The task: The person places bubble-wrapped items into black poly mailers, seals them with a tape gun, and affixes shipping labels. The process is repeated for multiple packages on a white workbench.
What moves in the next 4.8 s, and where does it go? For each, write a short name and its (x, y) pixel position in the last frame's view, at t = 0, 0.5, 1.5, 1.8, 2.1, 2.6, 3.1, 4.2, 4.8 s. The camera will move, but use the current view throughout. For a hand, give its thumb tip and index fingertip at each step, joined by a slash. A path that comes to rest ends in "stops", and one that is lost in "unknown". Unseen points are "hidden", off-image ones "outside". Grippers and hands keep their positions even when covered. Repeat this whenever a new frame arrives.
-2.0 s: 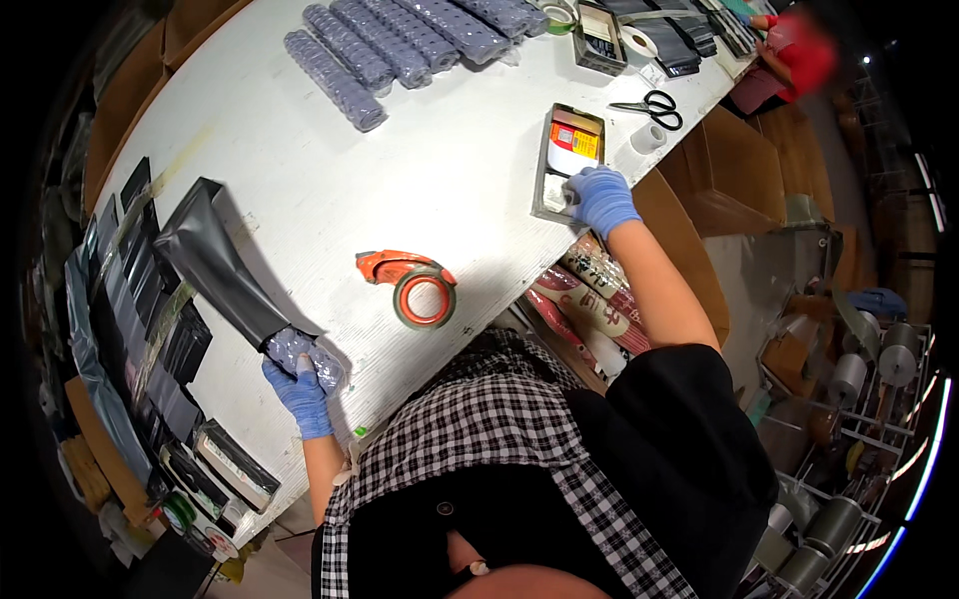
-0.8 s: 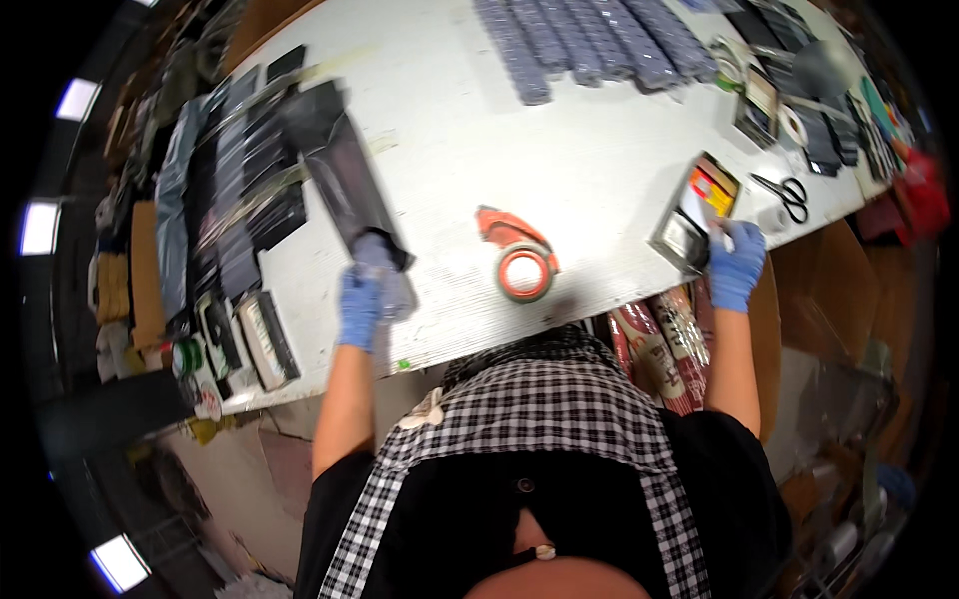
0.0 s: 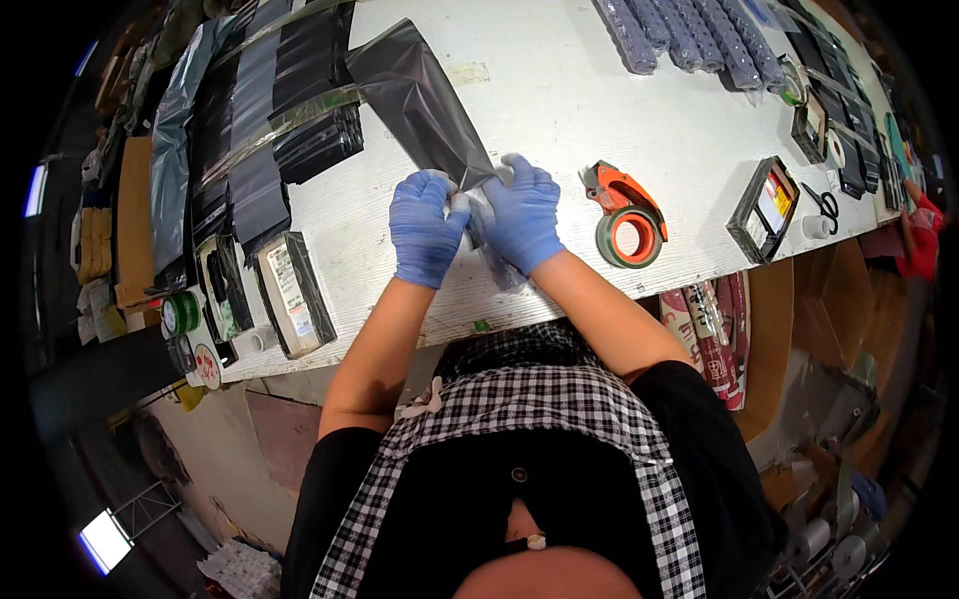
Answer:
black poly mailer: (424, 108) (421, 108) (412, 154) (425, 188) (437, 229) (443, 227) (445, 238) (438, 231) (451, 260)
left hand: (457, 199)/(453, 191) (453, 203)/(450, 197) (444, 280)/(441, 277) (442, 308)/(435, 304) (459, 342)/(458, 340) (444, 348)/(440, 328) (456, 308)/(462, 307) (459, 314)/(459, 302) (479, 335)/(490, 335)
right hand: (486, 209)/(486, 185) (464, 211)/(462, 174) (500, 248)/(502, 221) (504, 287)/(510, 266) (510, 333)/(507, 317) (579, 366)/(582, 359) (569, 337)/(570, 330) (507, 293)/(500, 285) (530, 323)/(537, 319)

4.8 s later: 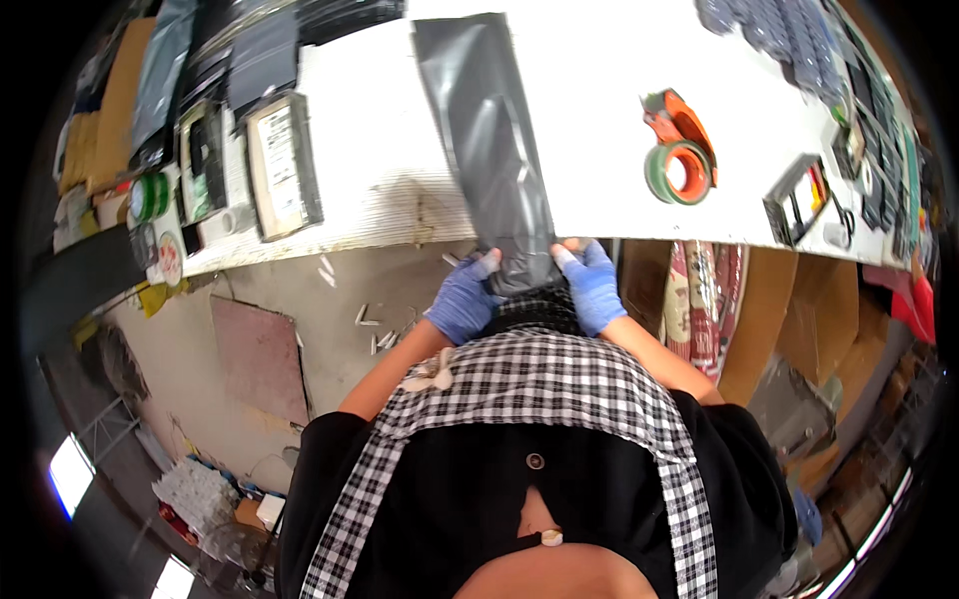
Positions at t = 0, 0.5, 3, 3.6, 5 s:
black poly mailer: (489, 150) (469, 122) (470, 112) (470, 112) (480, 136)
white shipping label: (280, 162) (283, 149) (524, 164) (463, 193) (489, 125)
left hand: (495, 251)/(505, 255) (289, 186)/(283, 166) (484, 239)/(484, 240) (490, 248)/(487, 244) (498, 279)/(495, 234)
right hand: (556, 250)/(563, 248) (542, 227)/(545, 213) (531, 187)/(556, 145) (504, 250)/(498, 226) (450, 86)/(473, 35)

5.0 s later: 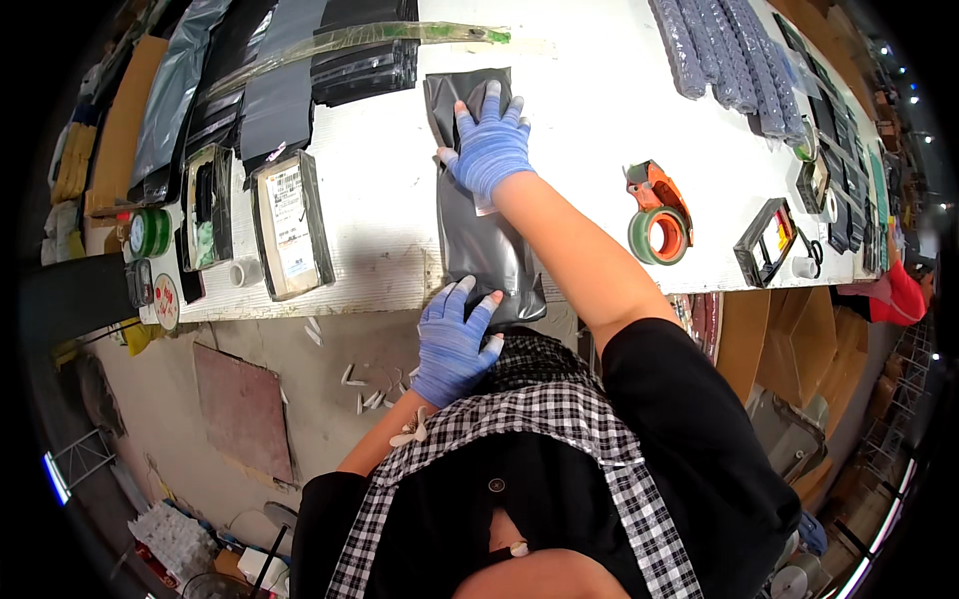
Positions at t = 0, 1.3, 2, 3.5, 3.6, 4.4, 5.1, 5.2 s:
black poly mailer: (479, 210) (480, 211) (489, 201) (499, 201) (499, 201) (579, 62) hidden hidden
white shipping label: (485, 198) (501, 185) (493, 171) (508, 184) (508, 184) (570, 67) hidden hidden
orange tape dispenser: (659, 214) (530, 362) (541, 331) (573, 348) (599, 333) (653, 214) stops
left hand: (495, 337)/(492, 297) (469, 322)/(477, 327) (485, 320)/(462, 289) (417, 301)/(383, 291) (445, 298)/(407, 272) (539, 230)/(539, 158) (390, 110)/(388, 87) (356, 82)/(354, 64)
right hand: (446, 157)/(467, 107) (536, 376)/(545, 338) (546, 352)/(557, 311) (588, 356)/(571, 324) (612, 332)/(598, 299) (571, 236)/(570, 190) (662, 88)/(687, 71) (653, 100)/(673, 85)

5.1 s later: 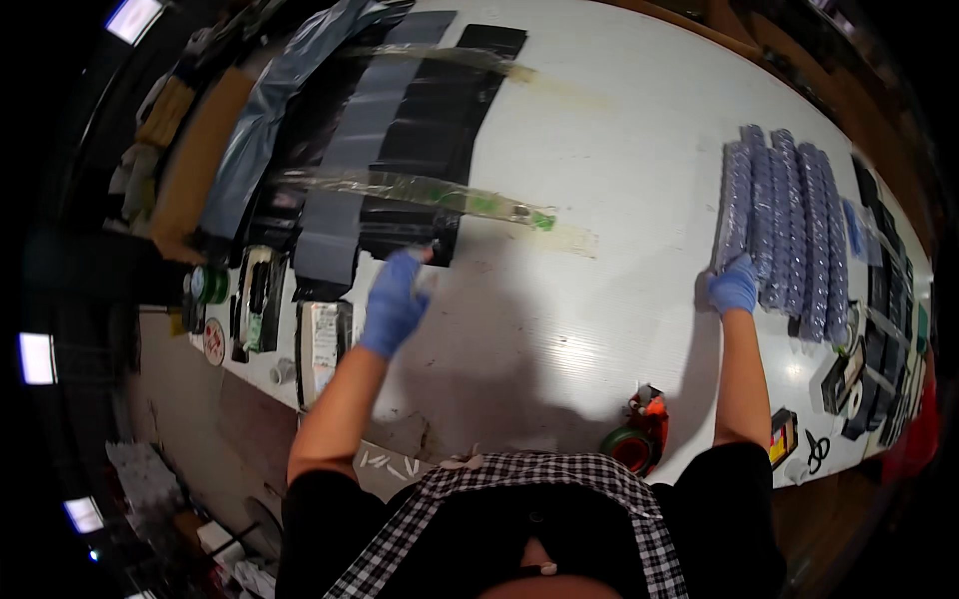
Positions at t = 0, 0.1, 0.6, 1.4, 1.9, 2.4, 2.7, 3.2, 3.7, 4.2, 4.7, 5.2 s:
black poly mailer: (435, 150) (435, 150) (418, 171) (582, 256) (561, 229) (562, 205) (533, 218) (567, 287) (581, 239) (540, 245) (544, 245) (554, 262)
bubble-wrapped roll: (734, 207) (723, 222) (706, 236) (656, 388) (560, 411) (537, 395) (527, 387) (532, 422) (538, 390) (518, 400) (522, 401) (537, 433)
small white packet: hidden hidden hidden hidden hidden hidden hidden (745, 468) (734, 450) (734, 450) (736, 450) (586, 429)
left hand: (429, 283)/(430, 261) (404, 243)/(404, 224) (381, 191)/(377, 182) (557, 323)/(559, 316) (554, 295)/(547, 293) (530, 315)/(515, 276) (511, 340)/(500, 299) (488, 379)/(488, 340) (534, 332)/(525, 298) (516, 353)/(494, 314) (517, 354)/(496, 316) (514, 345)/(525, 323)
right hand: (711, 278)/(743, 259) (696, 293)/(724, 274) (682, 313)/(708, 293) (596, 511)/(635, 460) (553, 504)/(593, 463) (533, 404)/(581, 376) (561, 354)/(564, 356) (550, 433)/(551, 423) (726, 457)/(734, 449) (724, 460)/(737, 450) (736, 454)/(741, 452) (598, 439)/(595, 435)

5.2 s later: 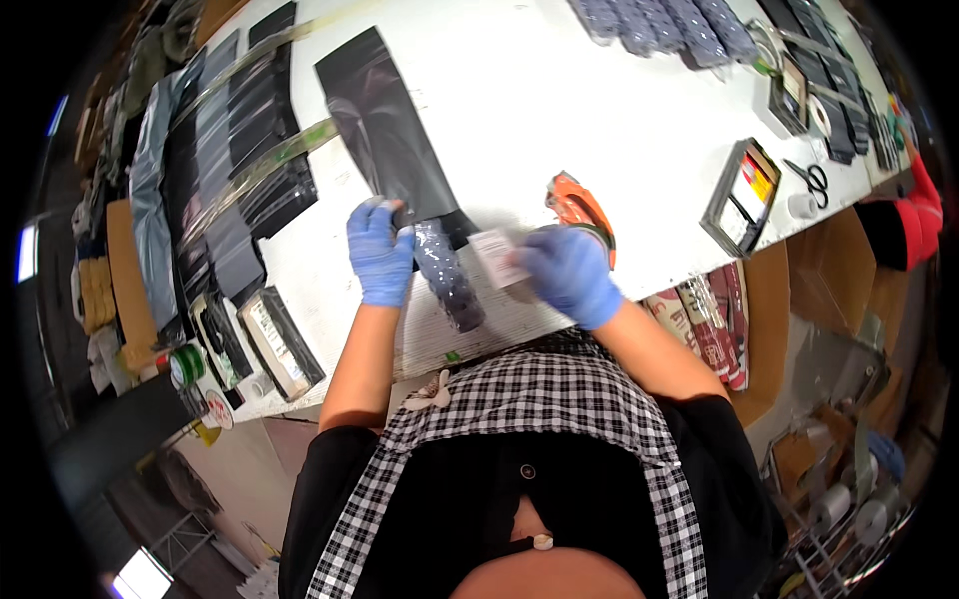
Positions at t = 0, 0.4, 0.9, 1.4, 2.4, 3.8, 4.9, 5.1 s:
black poly mailer: (390, 138) (375, 135) (388, 138) (401, 168) (411, 257) (405, 275) (413, 273) (414, 276)
bubble-wrapped roll: (447, 274) (447, 274) (441, 277) (436, 316) hidden hidden hidden hidden
left hand: (404, 229)/(396, 202) (414, 222)/(392, 191) (424, 246)/(427, 243) (438, 286)/(434, 286) (435, 370)/(430, 361) (421, 349)/(421, 353) (489, 392)/(457, 351) (413, 385)/(391, 360)
right hand: (527, 263)/(519, 259) (436, 241)/(432, 205) (443, 227)/(441, 206) (454, 296)/(434, 269) (430, 371)/(427, 362) (489, 335)/(471, 333) (467, 378)/(452, 342) (466, 373)/(445, 337)

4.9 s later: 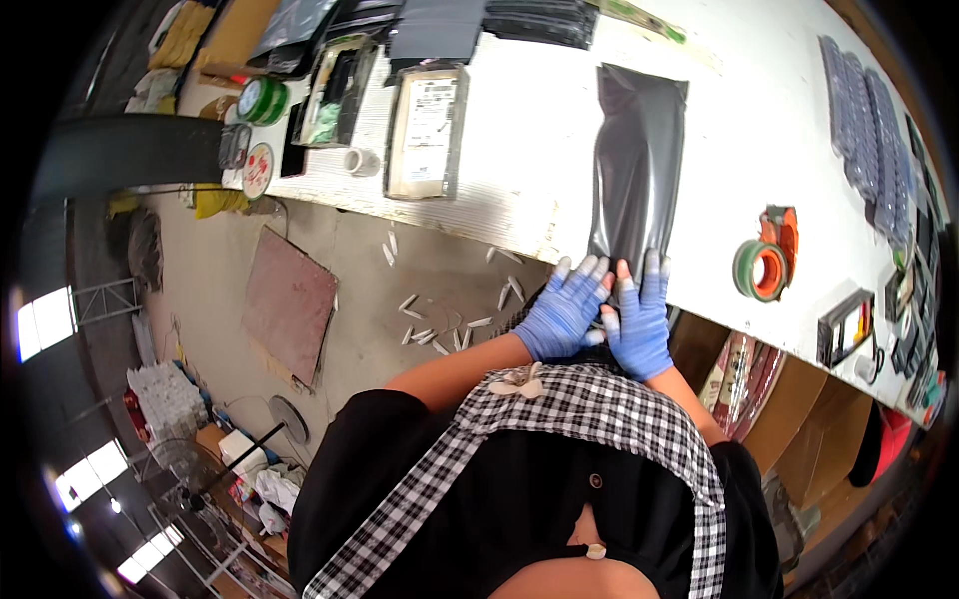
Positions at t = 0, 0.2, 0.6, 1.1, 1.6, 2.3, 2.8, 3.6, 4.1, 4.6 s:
orange tape dispenser: (767, 255) (767, 255) (767, 255) (767, 255) (767, 255) (767, 255) (767, 255) (767, 255) (767, 255) (752, 266)
black poly mailer: (637, 177) (639, 180) (636, 167) (644, 171) (644, 171) (644, 171) (644, 171) (644, 171) (647, 165) (673, 195)
white shipping label: (430, 127) (430, 127) (427, 107) (508, 161) (663, 221) (656, 235) (604, 253) (656, 154) (650, 160) (652, 179)
left hand: (604, 333)/(606, 274) (559, 273)/(556, 233) (441, 144)/(436, 141) (492, 224)/(484, 213) (593, 269)/(594, 258) (601, 275)/(599, 270) (598, 282)/(601, 275) (486, 275)/(485, 255) (596, 318)/(618, 280) (599, 316)/(591, 295)
right hand: (606, 305)/(624, 261) (602, 301)/(623, 252) (596, 290)/(607, 249) (610, 295)/(615, 237) (654, 247)/(661, 221) (647, 254)/(676, 225) (611, 291)/(616, 271) (621, 208)/(641, 206) (601, 235)/(624, 184) (753, 280)/(771, 269)

